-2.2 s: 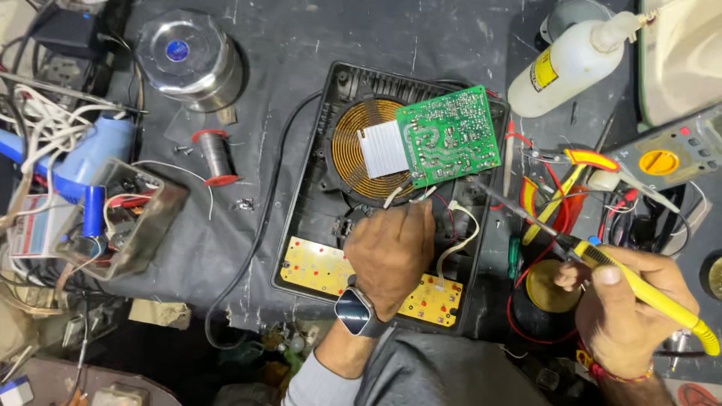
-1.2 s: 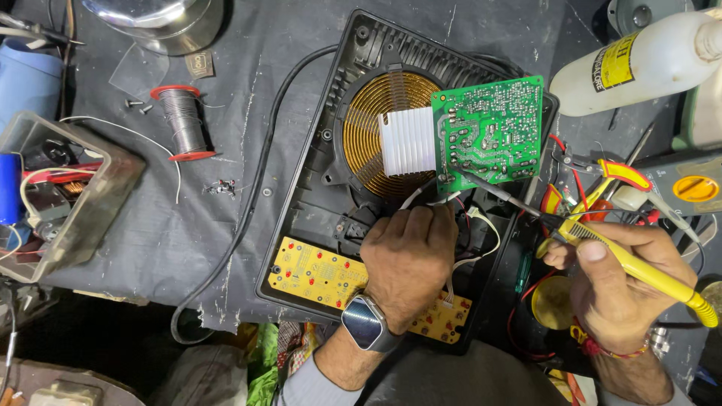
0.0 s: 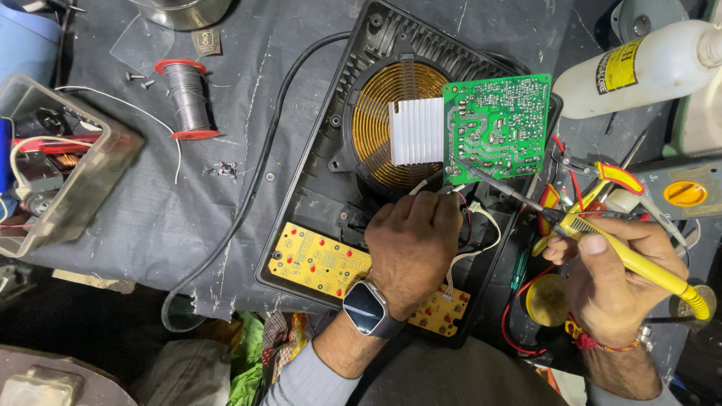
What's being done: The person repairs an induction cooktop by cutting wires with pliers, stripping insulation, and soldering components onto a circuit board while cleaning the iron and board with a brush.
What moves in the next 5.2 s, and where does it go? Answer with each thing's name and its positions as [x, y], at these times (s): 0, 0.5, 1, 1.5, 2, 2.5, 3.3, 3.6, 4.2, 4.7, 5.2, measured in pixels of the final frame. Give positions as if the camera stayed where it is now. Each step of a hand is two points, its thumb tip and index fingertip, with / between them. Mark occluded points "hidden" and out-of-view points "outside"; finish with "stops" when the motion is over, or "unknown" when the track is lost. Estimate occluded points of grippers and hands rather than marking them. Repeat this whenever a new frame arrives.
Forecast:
yellow soldering iron: [582, 228] [583, 229] [585, 229] [585, 229] [583, 237] [574, 243] [575, 235] [575, 234] [590, 233] [583, 236] [579, 235]
left hand: [454, 206]/[448, 206] [458, 202]/[446, 211] [460, 201]/[447, 211] [467, 198]/[454, 206] [464, 214]/[466, 201] [462, 212]/[464, 197] [466, 208]/[464, 198] [464, 209]/[464, 197] [470, 212]/[463, 212] [470, 210]/[460, 212] [467, 206]/[458, 211]
right hand: [596, 239]/[594, 240] [606, 243]/[603, 243] [605, 243]/[599, 237] [606, 245]/[603, 241] [599, 248]/[595, 242] [571, 251]/[589, 240] [579, 239]/[592, 232] [580, 238]/[593, 230] [600, 243]/[596, 228] [590, 241]/[599, 233] [588, 242]/[595, 233]

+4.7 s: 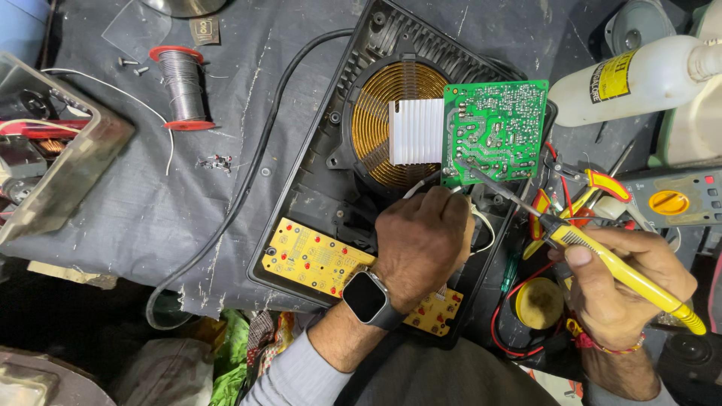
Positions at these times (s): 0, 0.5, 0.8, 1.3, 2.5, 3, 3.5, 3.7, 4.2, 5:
yellow soldering iron: [575, 240] [572, 239] [573, 240] [573, 239] [584, 241] [580, 242] [578, 239] [586, 236] [593, 237] [579, 235]
left hand: [467, 211]/[457, 212] [464, 207]/[456, 212] [464, 207]/[454, 212] [463, 207]/[455, 211] [464, 206]/[457, 208] [462, 204]/[453, 206] [462, 202]/[452, 204] [462, 201]/[452, 207] [461, 201]/[452, 208] [455, 199]/[440, 214]
right hand: [583, 245]/[590, 238] [580, 245]/[586, 237] [583, 247]/[591, 240] [583, 246]/[591, 241] [592, 248]/[593, 240] [587, 249]/[592, 245] [580, 240]/[588, 236] [585, 235]/[591, 228] [604, 245]/[603, 239] [593, 240]/[589, 239]

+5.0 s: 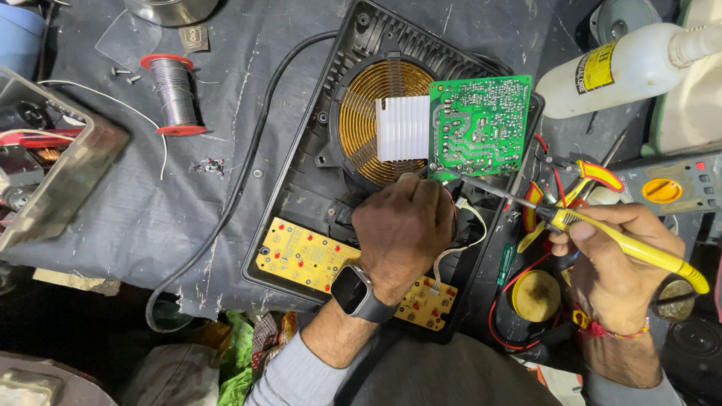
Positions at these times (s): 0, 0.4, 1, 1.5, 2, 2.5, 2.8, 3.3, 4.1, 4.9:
yellow soldering iron: [571, 221] [559, 229] [560, 235] [556, 243] [537, 252] [528, 254] [529, 255] [534, 257] [520, 263] [480, 272]
left hand: [444, 190]/[430, 204] [434, 186]/[424, 199] [432, 186]/[424, 197] [424, 189]/[422, 187] [422, 180]/[419, 178] [414, 166]/[416, 171] [417, 163]/[415, 172] [419, 162]/[415, 168] [417, 165]/[418, 173] [421, 149]/[428, 144]
right hand: [584, 225]/[580, 224] [574, 236]/[570, 232] [576, 244]/[572, 240] [571, 252]/[570, 246] [540, 257]/[556, 248] [524, 260]/[545, 253] [525, 261]/[545, 253] [533, 263]/[551, 252] [513, 264]/[533, 260] [468, 281]/[484, 273]

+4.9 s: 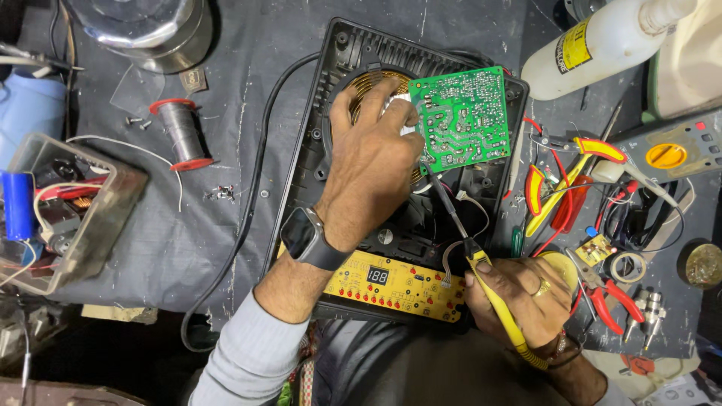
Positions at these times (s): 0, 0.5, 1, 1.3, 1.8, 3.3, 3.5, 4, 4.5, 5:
yellow soldering iron: [481, 262] [492, 234] [477, 232] [484, 237] [500, 237] [639, 228] outside outside outside [589, 344]
green circuit board with heatsink: [460, 118] [467, 114] [470, 114] [470, 116] [469, 115] [474, 117] [477, 121] [511, 124] [524, 119] [529, 128]
left hand: [408, 150]/[414, 144] [416, 151]/[423, 141] [421, 157]/[424, 156] [417, 158]/[425, 157] [417, 157]/[423, 156] [417, 157]/[424, 153] [425, 160]/[427, 154] [451, 165]/[448, 161] [475, 164]/[457, 158] [473, 167]/[472, 156]
right hand: [471, 271]/[483, 263] [468, 275]/[486, 269] [456, 279]/[465, 266] [463, 280]/[478, 273] [481, 278]/[501, 270] [574, 285]/[568, 276] [685, 341]/[653, 324] outside [656, 392]/[647, 381] [641, 356]/[610, 348]

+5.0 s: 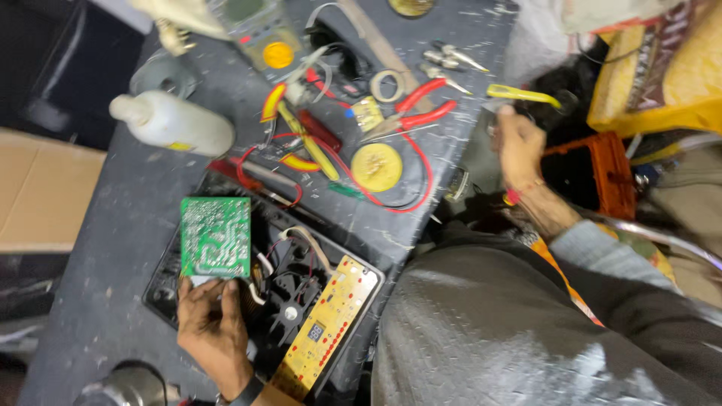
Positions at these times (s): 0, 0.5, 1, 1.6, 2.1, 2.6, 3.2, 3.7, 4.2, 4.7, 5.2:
green circuit board with heatsink: [215, 237] [219, 245] [230, 246] [234, 241] [236, 238] [232, 235] [232, 234] [219, 256] stops
red and yellow cutting pliers: [278, 132] [278, 132] [290, 136] [369, 300] [293, 224] [270, 269] [263, 269] [270, 215] [267, 187] [262, 178] [238, 195]
small green component: hidden hidden hidden hidden hidden hidden hidden hidden [164, 378] [225, 375] [256, 340]
left hand: [230, 286]/[223, 285] [220, 310]/[209, 304] [212, 326]/[203, 323] [205, 328]/[199, 319] [210, 321]/[201, 313] [206, 322]/[197, 311] [208, 321]/[199, 310] [162, 346]/[161, 344] [159, 385]/[163, 382] [222, 380]/[221, 378] [248, 350]/[255, 342]
right hand: [506, 104]/[495, 129] [291, 182]/[269, 157] [275, 161]/[265, 147] [364, 357]/[305, 308] [279, 296]/[258, 247] [270, 302]/[225, 275] [257, 279]/[232, 269] [285, 245]/[248, 211] [290, 211]/[247, 173] [286, 190]/[238, 169] [267, 338]/[253, 329]

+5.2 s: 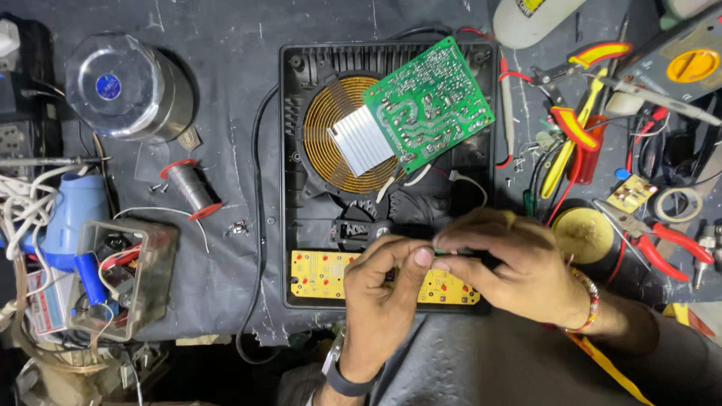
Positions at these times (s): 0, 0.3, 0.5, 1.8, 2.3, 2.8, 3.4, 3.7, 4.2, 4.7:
red and yellow cutting pliers: [575, 90] [575, 90] [575, 90] [575, 90] [568, 100] [575, 217] [487, 264] [487, 270] [484, 269] [482, 279]
small green component: [439, 251] [450, 267] [448, 269] [379, 253] [389, 242] [416, 231] [444, 225] [445, 224] [447, 221] [446, 233]
left hand: [427, 254]/[427, 247] [439, 273]/[443, 261] [429, 271]/[431, 258] [371, 260]/[370, 255] [384, 252]/[383, 245] [411, 237]/[408, 234] [436, 233]/[433, 228] [436, 234]/[435, 228] [439, 234]/[438, 227] [435, 244]/[433, 235]
right hand: [450, 263]/[454, 244] [465, 264]/[489, 244] [472, 267]/[501, 246] [555, 154]/[599, 47] [575, 160]/[565, 51] [549, 248]/[560, 165] [486, 305]/[467, 228] [484, 305]/[465, 231] [487, 299]/[465, 245] [478, 302]/[469, 253]

